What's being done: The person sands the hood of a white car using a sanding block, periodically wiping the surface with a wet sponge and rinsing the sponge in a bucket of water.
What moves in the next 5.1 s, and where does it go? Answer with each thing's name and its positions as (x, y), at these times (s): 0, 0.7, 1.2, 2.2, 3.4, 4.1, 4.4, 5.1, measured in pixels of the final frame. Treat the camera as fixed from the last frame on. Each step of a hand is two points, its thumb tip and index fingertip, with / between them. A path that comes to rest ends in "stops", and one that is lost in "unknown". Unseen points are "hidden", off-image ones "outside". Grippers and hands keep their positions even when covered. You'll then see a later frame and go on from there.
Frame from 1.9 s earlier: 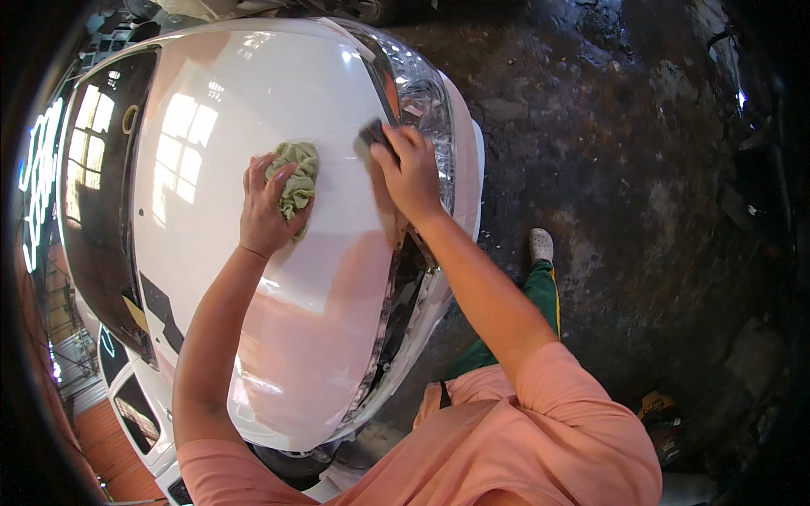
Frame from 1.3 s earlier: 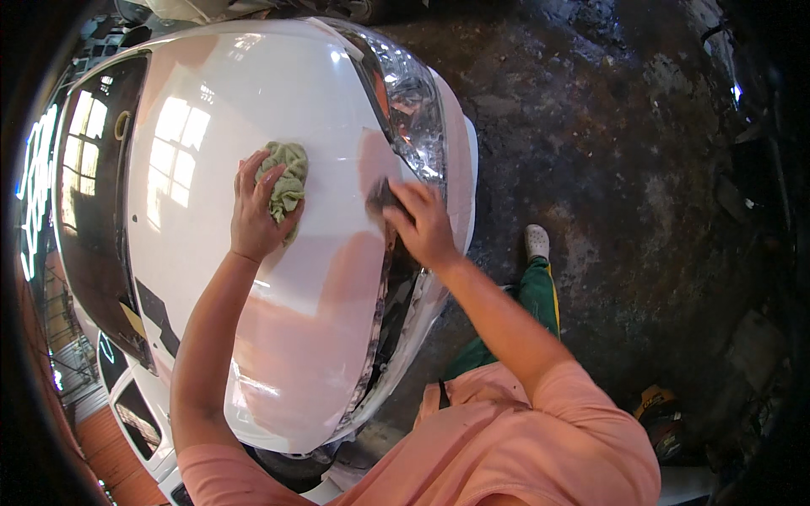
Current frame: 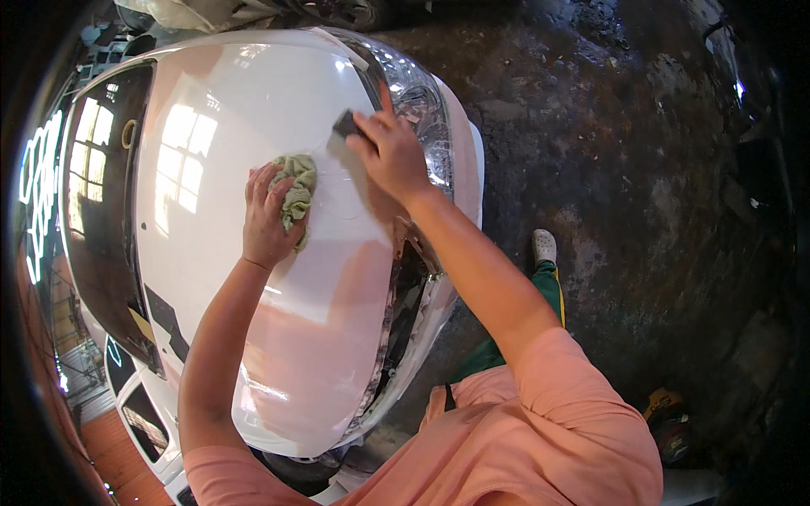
green cloth: (296, 190) (297, 190) (303, 190) (272, 186) (295, 183) (246, 176) stops
sanding block with dark sandpaper: (351, 128) (357, 151) (373, 134) (403, 213) (350, 124) (346, 155) (349, 202) (343, 163)
left hand: (300, 210)/(293, 177) (302, 208)/(295, 173) (304, 205)/(297, 166) (291, 186)/(270, 157) (303, 193)/(283, 173) (251, 184)/(226, 160) stops
right hand: (350, 143)/(353, 118) (358, 166)/(361, 140) (374, 147)/(378, 120) (406, 223)/(406, 195) (350, 139)/(356, 113) (349, 167)/(354, 139) (350, 207)/(354, 181) (349, 183)/(354, 158)

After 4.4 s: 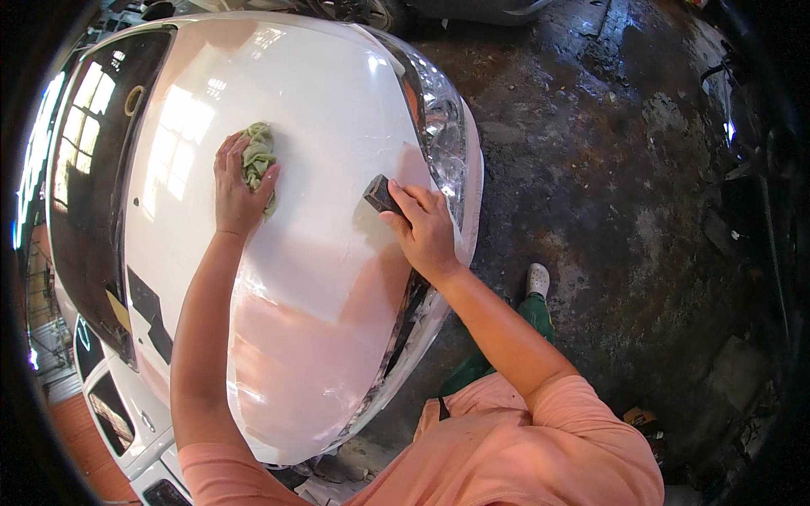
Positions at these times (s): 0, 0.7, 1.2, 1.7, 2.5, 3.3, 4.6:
green cloth: (258, 157) (259, 151) (256, 153) (259, 147) (259, 143) (257, 130) (256, 172)
sanding block with dark sandpaper: (382, 196) (381, 155) (404, 208) (426, 182) (438, 158) (530, 239) (671, 250)
left hand: (270, 166)/(250, 136) (273, 160)/(251, 132) (271, 161)/(249, 134) (272, 155)/(252, 127) (270, 153)/(251, 126) (297, 167)/(273, 133) (497, 324)/(480, 325)
right hand: (382, 202)/(391, 176) (384, 177)/(394, 152) (405, 212)/(413, 187) (425, 194)/(434, 169) (434, 177)/(444, 156) (530, 255)/(534, 232) (665, 254)/(667, 246)

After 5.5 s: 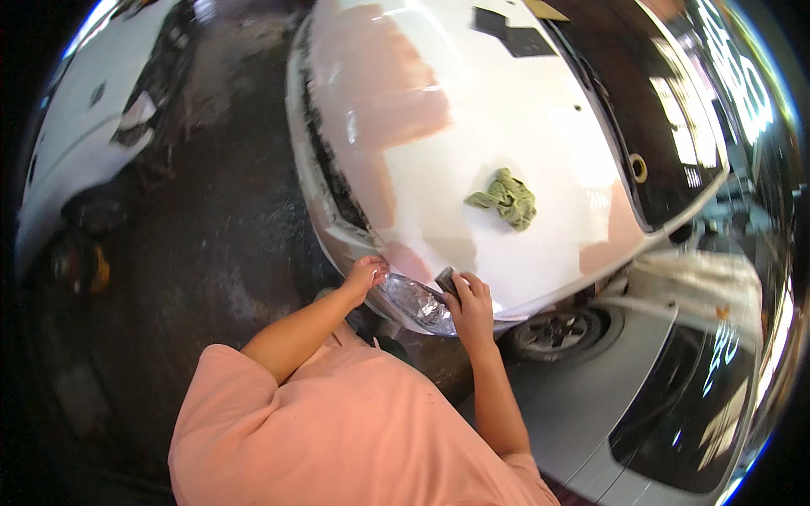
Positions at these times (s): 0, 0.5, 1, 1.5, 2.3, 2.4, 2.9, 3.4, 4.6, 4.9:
sanding block with dark sandpaper: (449, 283) (441, 259) (417, 242) (436, 258) (394, 242) (387, 241) (434, 256) (405, 240) (395, 243) (384, 245)
left hand: (380, 265)/(384, 258) (397, 274)/(399, 264) (351, 419)/(351, 416) (383, 439)/(382, 435) (397, 433)/(395, 428) (399, 434)/(397, 430) (398, 437)/(396, 433) (393, 433)/(391, 429) (395, 430)/(393, 426) (397, 429)/(396, 425)
right hand: (447, 296)/(455, 274) (427, 274)/(409, 268) (415, 253)/(393, 252) (429, 267)/(410, 266) (396, 251)/(379, 251) (391, 248)/(374, 246) (435, 263)/(416, 261) (422, 255)/(407, 258) (401, 253)/(383, 251) (385, 253)/(369, 249)

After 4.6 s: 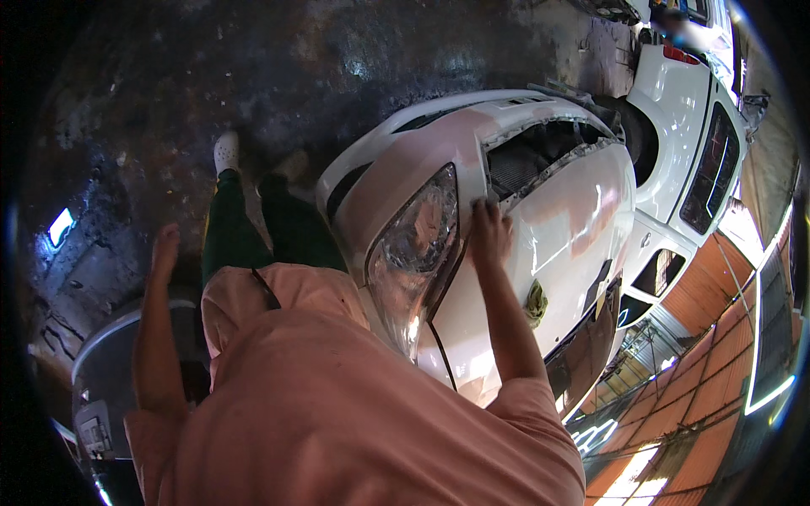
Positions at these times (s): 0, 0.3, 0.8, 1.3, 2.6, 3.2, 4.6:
sanding block with dark sandpaper: (489, 218) (493, 209) (481, 256) (495, 240) (488, 256) (427, 345) (453, 363)
left hand: (174, 229)/(176, 224) (175, 232)/(178, 228) (170, 235)/(175, 230) (171, 225)/(173, 219) (158, 196)/(162, 191) (392, 163)/(387, 131) (463, 239)/(458, 205)
right hand: (474, 222)/(477, 204) (482, 208)/(486, 192) (470, 253)/(471, 235) (486, 241)/(484, 225) (479, 258)/(480, 239) (437, 341)/(450, 339) (461, 361)/(473, 354)

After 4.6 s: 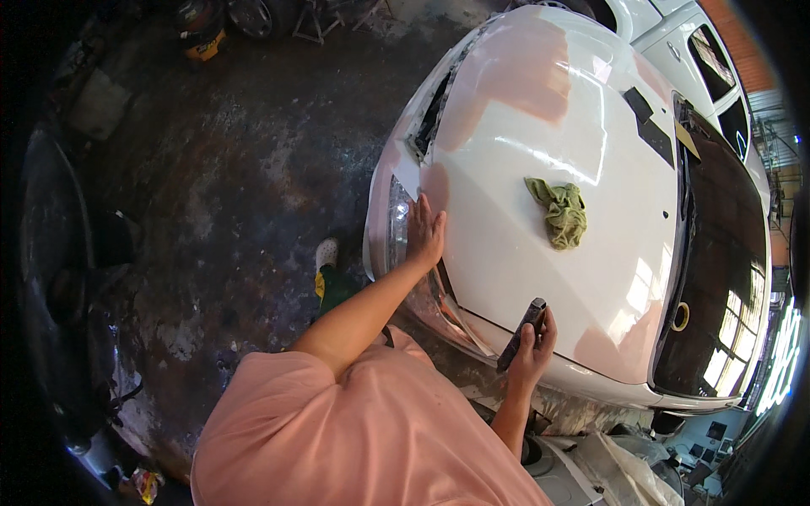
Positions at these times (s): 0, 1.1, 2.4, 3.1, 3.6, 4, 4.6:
sanding block with dark sandpaper: (523, 334) (479, 272) (224, 122) (339, 16) outside outside outside
left hand: (444, 215)/(420, 195) (408, 276)/(413, 241) (222, 114)/(227, 115) (314, 9)/(315, 18) outside outside outside
right hand: (528, 325)/(544, 309) (508, 268)/(512, 252) (233, 130)/(243, 121) (351, 13)/(364, 10) (406, 2)/(434, 11) outside outside

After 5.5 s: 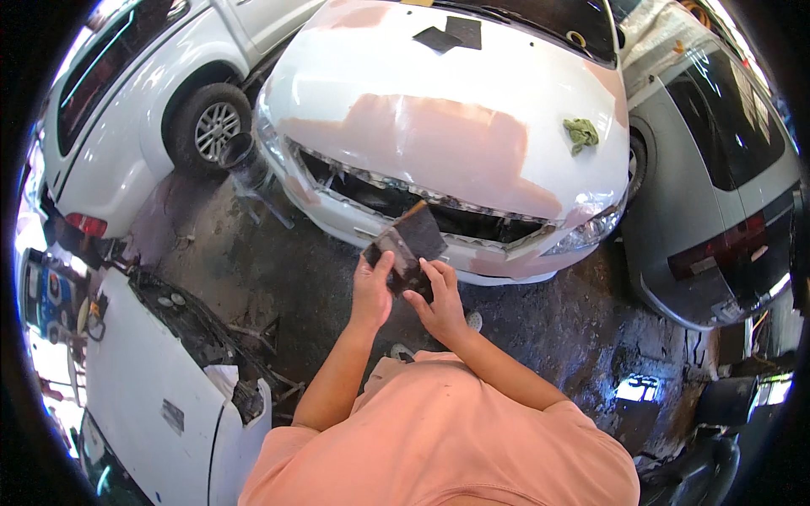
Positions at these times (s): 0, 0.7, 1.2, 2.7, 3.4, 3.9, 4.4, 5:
green cloth: (581, 134) (581, 134) (581, 134) (587, 155) (577, 155) (575, 135) stops
sanding block with dark sandpaper: (406, 249) (448, 253) (542, 230) (563, 219) (566, 216) (571, 215) (586, 218) (568, 219)
left hand: (389, 251)/(390, 240) (446, 246)/(448, 243) (527, 231)/(523, 230) (582, 161)/(592, 160) (571, 163)/(579, 166) (573, 140)/(584, 139) stops
right hand: (409, 294)/(425, 260) (457, 264)/(459, 245) (538, 245)/(560, 228) (559, 221)/(572, 217) (559, 218)/(572, 214) (566, 218)/(577, 214) (571, 220)/(583, 215) (561, 222)/(574, 217)

